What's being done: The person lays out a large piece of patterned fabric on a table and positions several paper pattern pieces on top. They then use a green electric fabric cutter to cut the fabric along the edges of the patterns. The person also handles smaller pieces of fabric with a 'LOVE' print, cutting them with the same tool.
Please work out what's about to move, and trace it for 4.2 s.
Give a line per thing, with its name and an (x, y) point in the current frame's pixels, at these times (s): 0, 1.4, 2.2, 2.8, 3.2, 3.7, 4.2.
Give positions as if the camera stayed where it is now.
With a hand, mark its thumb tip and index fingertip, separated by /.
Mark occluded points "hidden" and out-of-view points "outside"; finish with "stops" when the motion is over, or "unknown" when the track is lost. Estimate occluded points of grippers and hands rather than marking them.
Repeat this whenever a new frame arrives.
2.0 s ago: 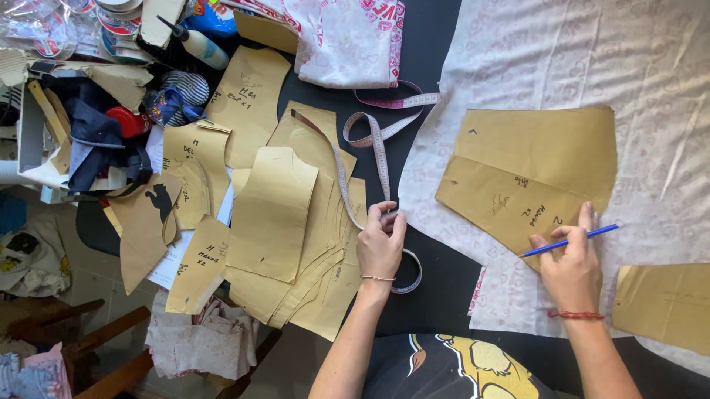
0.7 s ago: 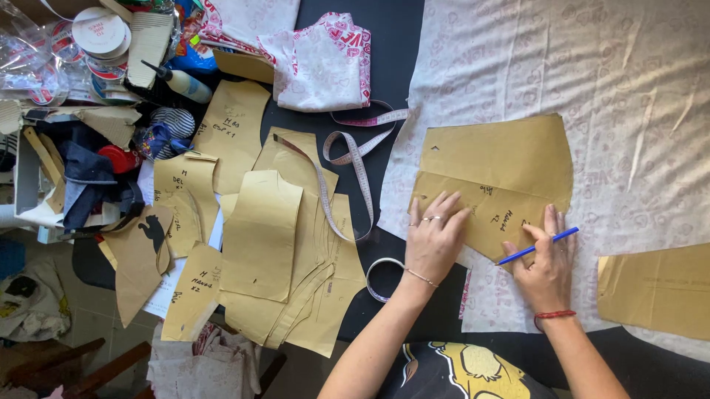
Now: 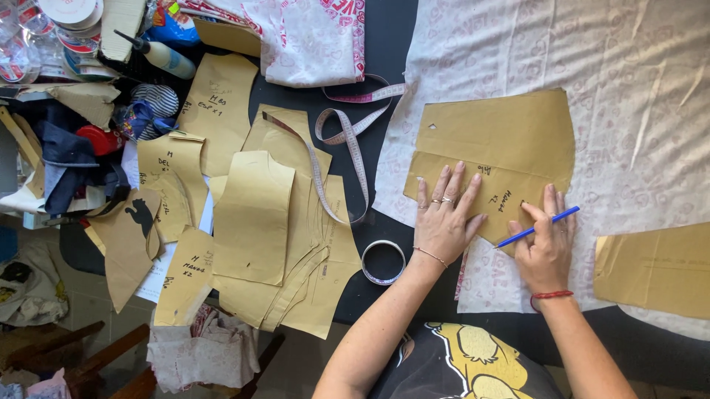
blue pen: (538, 226) (562, 215) (454, 140) (423, 167) (437, 109) (476, 87) (598, 86)
left hand: (485, 215)/(479, 175) (480, 228)/(474, 184) (492, 218)/(475, 180) (486, 221)/(476, 196) (491, 222)/(477, 179) (492, 221)/(477, 176) (501, 220)/(486, 172)
right hand: (514, 223)/(524, 209) (561, 218)/(555, 176) (452, 159)/(479, 98) (405, 182)/(402, 177) (421, 125)/(419, 128) (449, 100)/(451, 98) (562, 92)/(565, 92)

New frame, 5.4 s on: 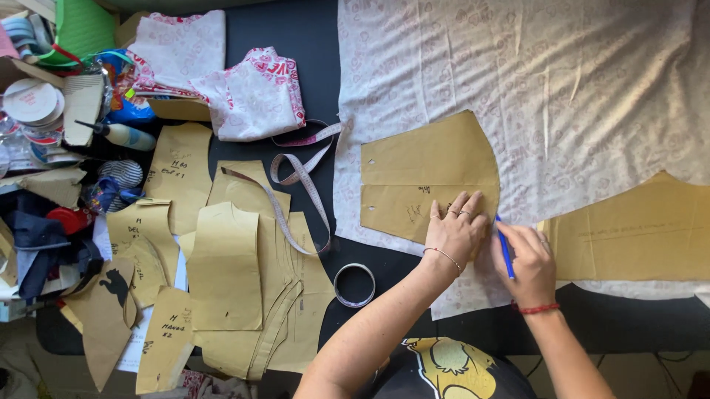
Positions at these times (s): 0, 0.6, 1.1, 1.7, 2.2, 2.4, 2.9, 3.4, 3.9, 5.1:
brown paper sleeve pattern: (433, 183) (437, 182) (433, 185) (469, 203) (580, 379) outside outside hidden hidden hidden
blue pen: (505, 248) (427, 242) (492, 263) (528, 264) stops
left hand: (480, 237)/(484, 218) (369, 218)/(377, 215) (361, 221)/(375, 216) (437, 233)/(428, 223) outside outside outside outside outside (476, 313)/(472, 291)
right hand: (497, 236)/(496, 224) (414, 245)/(409, 240) (477, 264)/(471, 262) (536, 259)/(574, 221) outside/(619, 395) outside outside outside outside (701, 395)/(695, 376)

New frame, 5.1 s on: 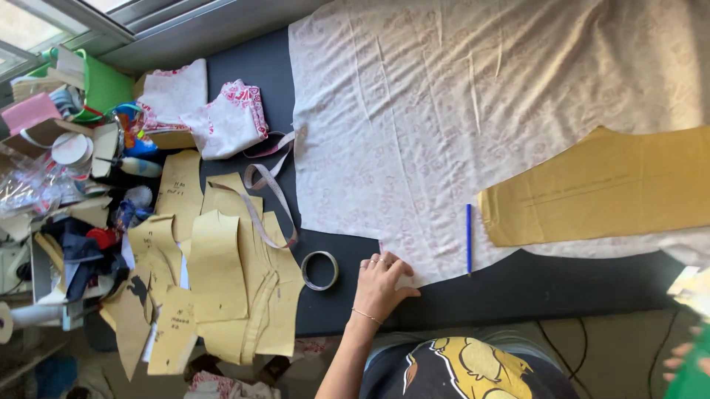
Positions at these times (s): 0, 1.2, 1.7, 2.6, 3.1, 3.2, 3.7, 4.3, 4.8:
green electric fabric cutter: (693, 344) (421, 345) (417, 307) (444, 235) (460, 193) (460, 182) (452, 137) (482, 74) (445, 77)
left hand: (417, 294)/(408, 273) (389, 279)/(386, 285) (384, 278)/(384, 275) (380, 281)/(378, 280) (378, 278)/(374, 280) (384, 283)/(375, 281) (393, 266)/(390, 248) (389, 250)/(388, 255) (386, 250)/(387, 256)
right hand: (670, 369)/(668, 350) (396, 327)/(418, 327) (391, 291)/(411, 288) (417, 225)/(429, 228) (431, 190)/(444, 188) (430, 180)/(445, 181) (423, 137)/(439, 131) (487, 92)/(471, 71) (454, 92)/(438, 79)

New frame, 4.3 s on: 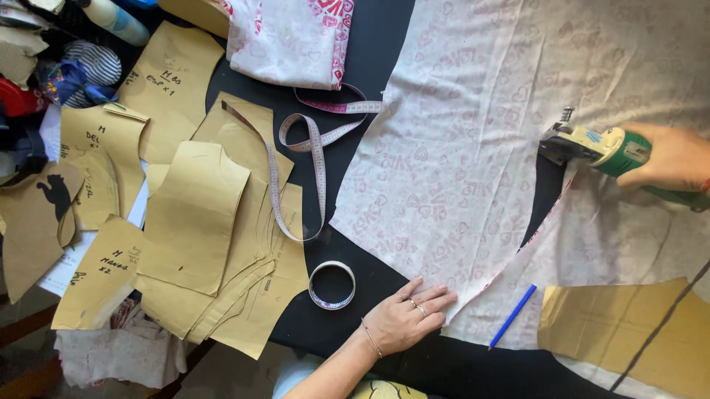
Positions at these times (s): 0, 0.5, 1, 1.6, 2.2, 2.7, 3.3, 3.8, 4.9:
green electric fabric cutter: (621, 155) (589, 138) (538, 132) (467, 126) (418, 123) (529, 246) (511, 346) (484, 314) (394, 259)
narrow fabric offcut strips: hidden hidden hidden hidden hidden hidden hidden (415, 294) (328, 283)
left hand: (443, 319)/(435, 320) (439, 316)/(433, 319) (437, 316)/(433, 319) (434, 317)/(431, 318) (435, 324)/(436, 321) (424, 317)/(425, 321) (427, 322)/(431, 324) (423, 325)/(430, 324) (347, 333)/(356, 330)
right hand: (621, 184)/(611, 142) (598, 169)/(581, 135) (547, 168)/(532, 133) (476, 152)/(467, 128) (424, 153)/(426, 127) (518, 282)/(519, 230) (509, 378)/(514, 336) (478, 347)/(489, 306) (388, 286)/(403, 259)

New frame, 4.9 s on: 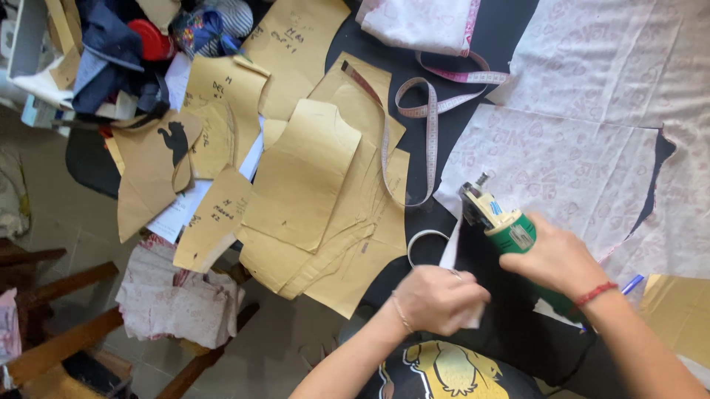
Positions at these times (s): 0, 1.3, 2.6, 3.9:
green electric fabric cutter: (513, 237) (465, 271) (500, 182) (484, 218)
narrow fabric offcut strips: (453, 253) (375, 207) (462, 162) (434, 182)
left hand: (475, 301)/(484, 299) (436, 197)/(447, 190) (438, 198)/(435, 201) (462, 132)/(485, 125)
right hand: (508, 262)/(519, 239) (447, 250)/(471, 266) (478, 142)/(519, 169) (461, 192)/(490, 204)

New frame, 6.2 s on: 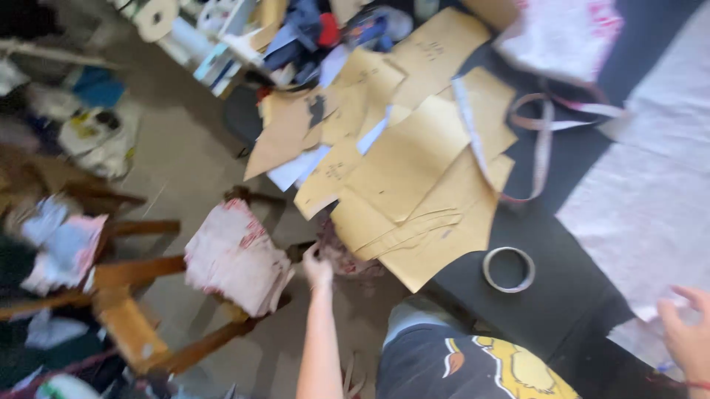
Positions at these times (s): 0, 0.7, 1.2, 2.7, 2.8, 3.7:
sleeve-shaped LOVE print fabric piece: (638, 227) (661, 208) (698, 193) hidden hidden (634, 252)
folded LOVE print fabric piece: outside outside outside (652, 247) (672, 248) (661, 204)
left hand: (325, 248)/(318, 244) (545, 100)/(554, 100) outside (617, 231)/(597, 213) (649, 271)/(633, 258) (634, 243)/(637, 186)
right hand: (666, 304)/(671, 291) (694, 202)/(703, 182) (627, 208)/(642, 187) unknown

